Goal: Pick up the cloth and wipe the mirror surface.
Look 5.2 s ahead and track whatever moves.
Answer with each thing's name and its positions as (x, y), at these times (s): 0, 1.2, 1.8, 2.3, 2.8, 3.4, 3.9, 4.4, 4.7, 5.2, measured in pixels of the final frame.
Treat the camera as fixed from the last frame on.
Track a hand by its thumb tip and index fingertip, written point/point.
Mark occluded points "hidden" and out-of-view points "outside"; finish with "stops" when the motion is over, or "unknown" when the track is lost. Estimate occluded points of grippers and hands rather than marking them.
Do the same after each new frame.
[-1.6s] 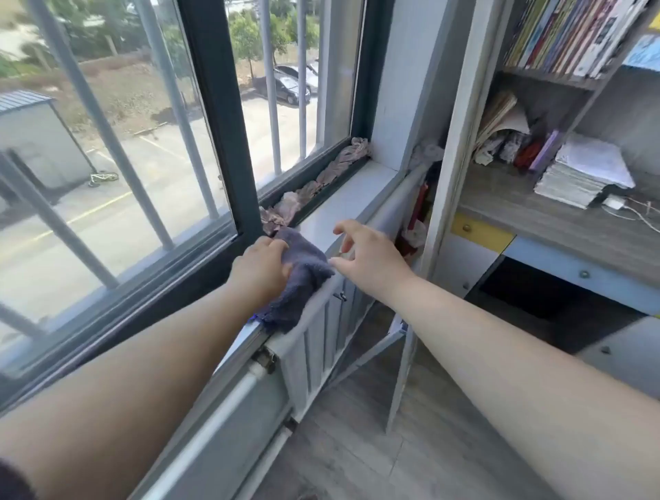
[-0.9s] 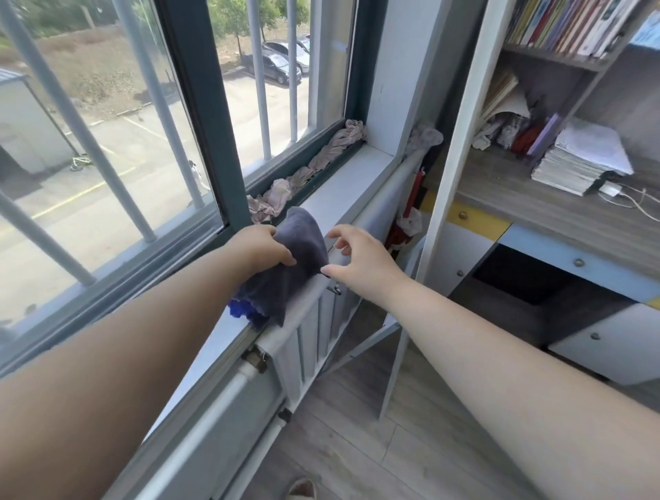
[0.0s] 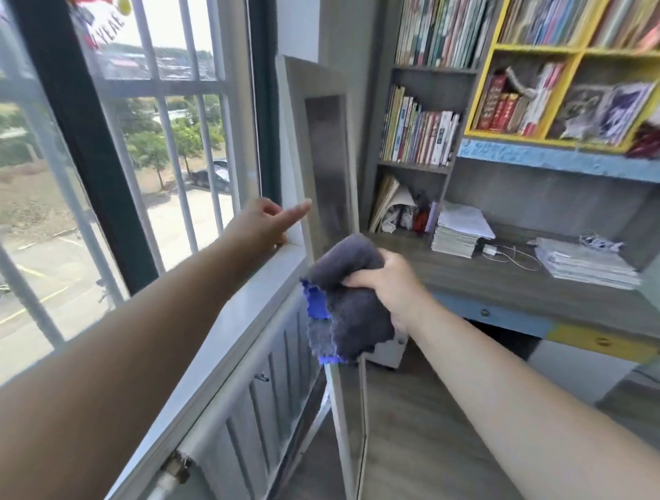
purple-gray cloth: (345, 301) (327, 237) (312, 92) (333, 86) (328, 92) (346, 127) (349, 81) (360, 201) (346, 110) (346, 139)
left hand: (314, 203)/(295, 226) (308, 99)/(296, 93) (312, 142)/(298, 116) (314, 150)/(294, 122) (319, 143)/(307, 132) (318, 142)/(315, 116) (309, 150)/(321, 108) (314, 147)/(315, 123) (314, 143)/(312, 119) (320, 145)/(318, 121)
right hand: (339, 284)/(345, 267) (321, 255)/(319, 226) (298, 112)/(309, 91) (325, 105)/(321, 89) (319, 98)/(324, 77) (346, 128)/(343, 123) (351, 86)/(346, 81) (366, 182)/(366, 191) (344, 108)/(340, 106) (352, 128)/(349, 134)

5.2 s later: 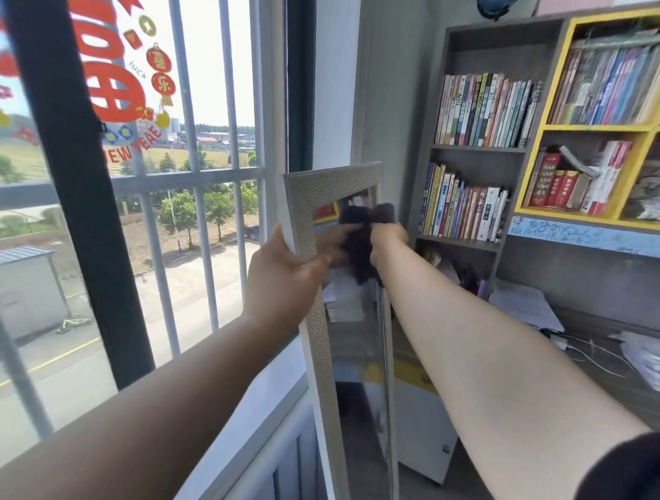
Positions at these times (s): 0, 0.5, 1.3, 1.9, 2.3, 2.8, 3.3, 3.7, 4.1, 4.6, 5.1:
purple-gray cloth: (374, 229) (346, 230) (374, 223) (372, 231) (346, 224) (347, 347) (344, 312) (355, 243) (375, 258) (350, 320) (376, 282)
left hand: (331, 256)/(327, 233) (325, 229)/(317, 229) (327, 238)/(321, 225) (328, 243)/(324, 240) (313, 222)/(315, 249) (305, 217)/(297, 262) (309, 225)/(301, 262) (310, 223)/(310, 253) (312, 226)/(314, 249) (310, 223)/(309, 248) (312, 222)/(309, 252)
right hand: (380, 219)/(377, 222) (325, 235)/(330, 224) (375, 230)/(374, 224) (377, 234)/(374, 222) (336, 236)/(333, 215) (331, 349)/(329, 329) (325, 319)/(327, 297) (347, 249)/(346, 228) (375, 261)/(375, 247) (337, 350)/(340, 307) (378, 291)/(379, 277)

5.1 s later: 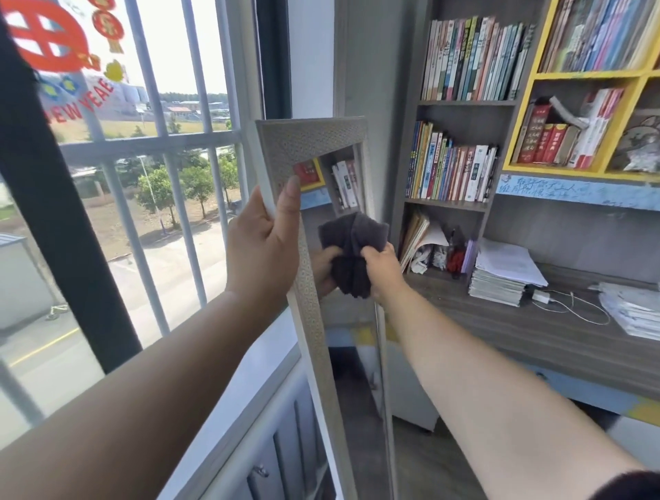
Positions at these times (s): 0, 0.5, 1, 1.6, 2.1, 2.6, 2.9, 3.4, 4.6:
purple-gray cloth: (365, 245) (355, 266) (312, 299) (337, 332) (349, 328) (372, 270) (368, 288) (351, 328) (378, 288)
left hand: (292, 179)/(292, 214) (289, 178)/(287, 216) (262, 240)/(310, 246) (322, 290)/(345, 305) (320, 293)/(326, 306) (325, 309)/(327, 302) (324, 312)/(326, 322) (326, 308)/(314, 329) (325, 310)/(322, 317)
right hand: (368, 255)/(368, 241) (351, 276)/(348, 259) (301, 314)/(311, 270) (326, 345)/(326, 314) (337, 343)/(341, 314) (369, 271)/(373, 269) (366, 294)/(368, 286) (341, 329)/(349, 319) (379, 283)/(371, 284)

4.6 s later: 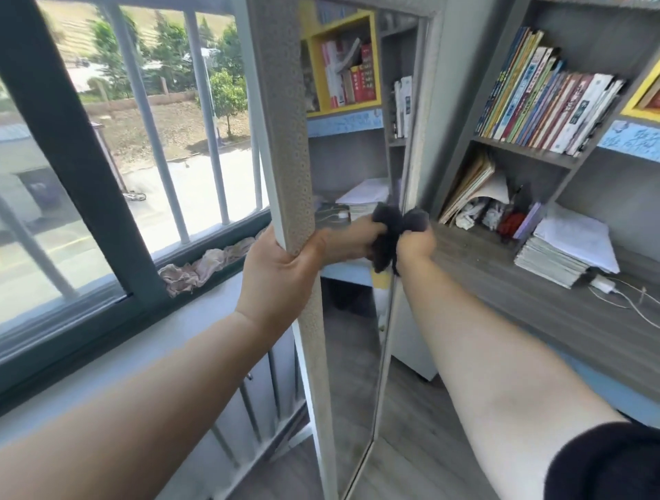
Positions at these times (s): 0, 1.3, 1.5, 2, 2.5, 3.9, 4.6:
purple-gray cloth: (407, 229) (393, 258) (390, 217) (372, 269) (348, 315) (355, 251) (354, 319)
left hand: (323, 231)/(321, 239) (328, 228)/(329, 236) (326, 229)/(324, 237) (324, 227)/(315, 248) (329, 219)/(320, 254) (323, 289)/(333, 286) (337, 307)/(330, 315)
right hand: (410, 223)/(400, 223) (388, 270)/(394, 252) (383, 228)/(390, 207) (367, 284)/(375, 253) (336, 321)/(335, 307) (344, 269)/(357, 249) (351, 326)/(354, 318)

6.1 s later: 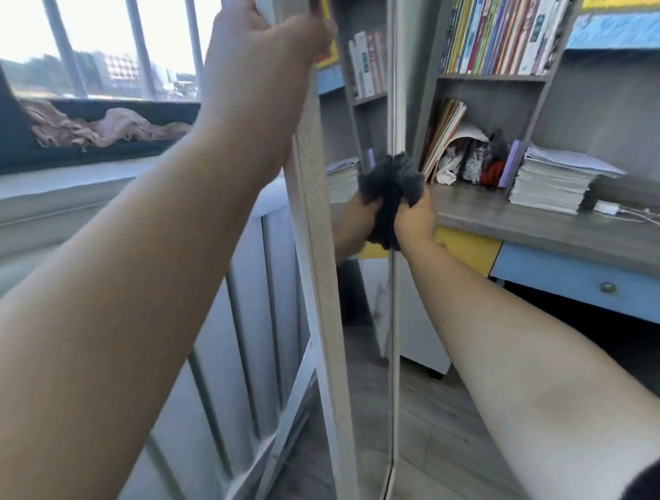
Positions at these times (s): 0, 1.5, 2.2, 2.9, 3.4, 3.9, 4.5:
purple-gray cloth: (403, 192) (385, 166) (350, 178) (332, 256) (362, 268) (381, 333) (385, 304)
left hand: (382, 203)/(386, 194) (338, 185)/(329, 178) (306, 177)/(337, 197) (280, 174)/(355, 223) (356, 276)/(347, 264) (347, 283)/(343, 280) (348, 275)/(347, 281)
right hand: (403, 199)/(412, 184) (380, 172)/(386, 147) (334, 215)/(329, 183) (320, 278)/(326, 230) (345, 280)/(352, 247) (365, 338)/(367, 323) (369, 300)/(367, 294)

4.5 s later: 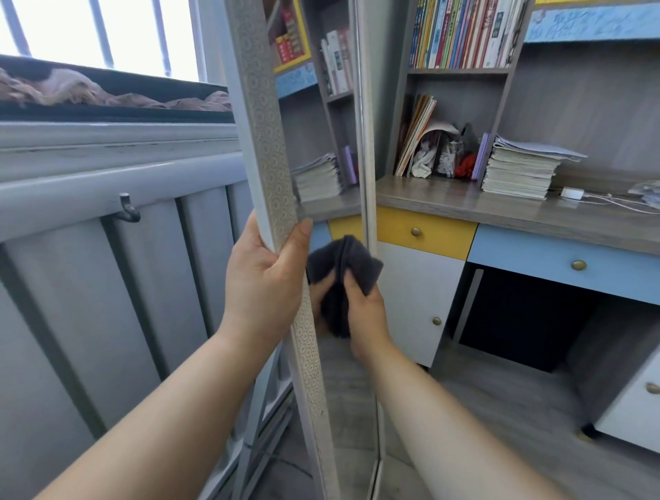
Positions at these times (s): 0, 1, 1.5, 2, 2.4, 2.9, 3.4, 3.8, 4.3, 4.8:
purple-gray cloth: (358, 273) (376, 213) (384, 269) (364, 239) (335, 286) (317, 390) (326, 389) (341, 472) (352, 398) (372, 300)
left hand: (309, 218)/(306, 219) (310, 209)/(307, 182) unknown
right hand: (341, 268)/(340, 266) (367, 199)/(365, 202) (378, 264)/(373, 272) (351, 237)/(349, 234) (305, 298)/(310, 266) (308, 391)/(313, 347) (321, 379)/(318, 341) (342, 465)/(335, 460) (334, 401)/(331, 388) (358, 291)/(357, 293)

